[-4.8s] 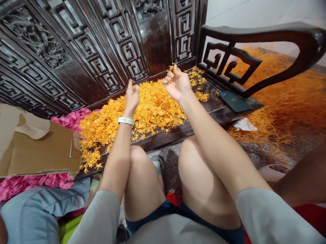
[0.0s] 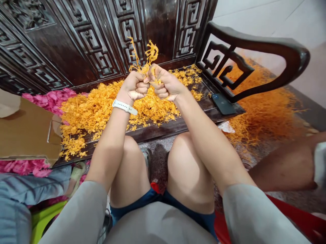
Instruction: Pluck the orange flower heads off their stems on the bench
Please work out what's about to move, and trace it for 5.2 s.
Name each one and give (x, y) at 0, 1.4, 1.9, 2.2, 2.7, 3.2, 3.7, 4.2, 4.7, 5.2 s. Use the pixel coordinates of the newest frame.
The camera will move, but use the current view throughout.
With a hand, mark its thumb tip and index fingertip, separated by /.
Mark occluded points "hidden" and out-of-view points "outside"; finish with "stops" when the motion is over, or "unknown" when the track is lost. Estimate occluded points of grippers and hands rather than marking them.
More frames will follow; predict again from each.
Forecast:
orange flower sprig: (145, 64) (115, 69) (119, 79) (113, 75) (146, 80) (150, 77) (147, 80) (148, 75) (150, 76) (142, 69)
left hand: (146, 78)/(144, 75) (122, 66)/(128, 66) (120, 70)/(126, 69) (117, 71)/(124, 71) (149, 74)/(145, 80) unknown
right hand: (148, 69)/(153, 75) (146, 73)/(143, 80) (140, 74)/(135, 89) (136, 77)/(139, 86) (143, 70)/(147, 79) (150, 67)/(149, 77) (149, 61)/(150, 76) (152, 63)/(152, 75) (150, 61)/(153, 75) (149, 58)/(152, 73)

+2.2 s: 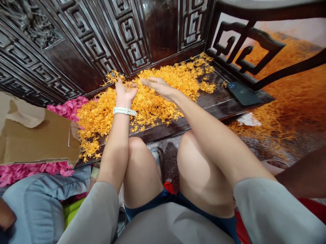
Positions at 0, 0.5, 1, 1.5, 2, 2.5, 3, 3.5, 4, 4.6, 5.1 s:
orange flower sprig: (117, 79) (149, 79) (153, 75) (151, 79) (152, 74) (153, 74) (144, 69) (152, 64) (143, 64) (138, 66) (135, 72)
left hand: (120, 74)/(127, 73) (152, 72)/(149, 79) unknown
right hand: (138, 78)/(144, 86) (145, 69)/(151, 78) (153, 66)/(153, 76) (151, 59)/(154, 75) (154, 61)/(156, 73) (151, 59)/(156, 73) (150, 56)/(155, 71) (146, 56)/(153, 72) (147, 49)/(159, 71) (166, 67)/(166, 79) (152, 65)/(154, 69)

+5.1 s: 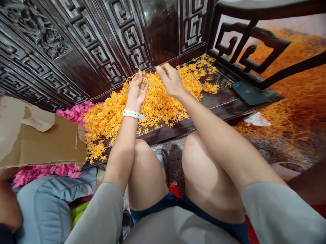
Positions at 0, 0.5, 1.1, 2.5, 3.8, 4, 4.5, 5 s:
orange flower sprig: (138, 76) (141, 71) (138, 74) (133, 81) (155, 69) (154, 71) (149, 71) (142, 77)
left hand: (140, 71)/(141, 67) (147, 66)/(150, 65) (151, 68)/(151, 72) (136, 70)/(137, 70) (149, 87)/(153, 86) (154, 91)/(156, 92) (153, 77)/(158, 81) (154, 77)/(151, 83)
right hand: (154, 70)/(156, 73) (156, 64)/(153, 71) (154, 67)/(155, 81) (146, 79)/(154, 86) (159, 87)/(163, 78) (154, 80)/(159, 78) (152, 87)/(158, 87) (150, 92)/(154, 75)

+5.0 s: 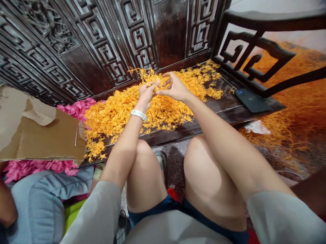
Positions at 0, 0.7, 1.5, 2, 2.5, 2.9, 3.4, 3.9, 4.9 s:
orange flower sprig: (149, 77) (148, 77) (147, 72) (135, 69) (155, 74) (149, 77) (149, 75) (148, 77) (152, 73)
left hand: (161, 79)/(158, 84) (158, 79)/(155, 81) (155, 73)/(155, 77) (142, 68)/(147, 66) (158, 76)/(157, 78) (155, 77)/(151, 80) (159, 85)/(157, 81) (159, 76)/(156, 78) (167, 84)/(163, 79)
right hand: (155, 93)/(160, 77) (151, 85)/(156, 83) (153, 80)/(158, 78) (162, 67)/(163, 67) (158, 82)/(163, 81) (158, 81)/(163, 80) (156, 82)/(161, 79) (158, 83)/(162, 81) (156, 80)/(161, 78)

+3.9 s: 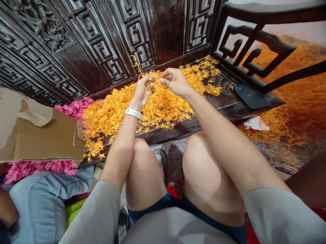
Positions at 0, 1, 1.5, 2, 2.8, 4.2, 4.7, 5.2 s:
orange flower sprig: (145, 75) (149, 70) (147, 69) (153, 69) (153, 73) (155, 72) (151, 75) hidden
left hand: (156, 73)/(154, 76) (164, 82)/(160, 76) (162, 79)/(155, 74) (166, 80)/(161, 81) (160, 85)/(158, 78) (169, 74)/(169, 80) (160, 82)/(159, 80) (144, 77)/(145, 78)
right hand: (155, 80)/(159, 79) (153, 78)/(158, 75) (151, 76)/(158, 71) (153, 71)/(157, 72) (151, 61)/(153, 70) (178, 60)/(178, 69) (159, 68)/(158, 80) (172, 84)/(173, 89)

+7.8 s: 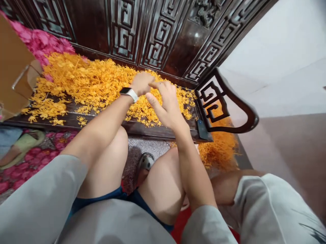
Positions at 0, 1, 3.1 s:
left hand: (148, 83)/(145, 77) (157, 86)/(160, 86) (167, 74)/(164, 82)
right hand: (146, 97)/(145, 87) (157, 77)/(155, 87) (163, 77)/(160, 82)

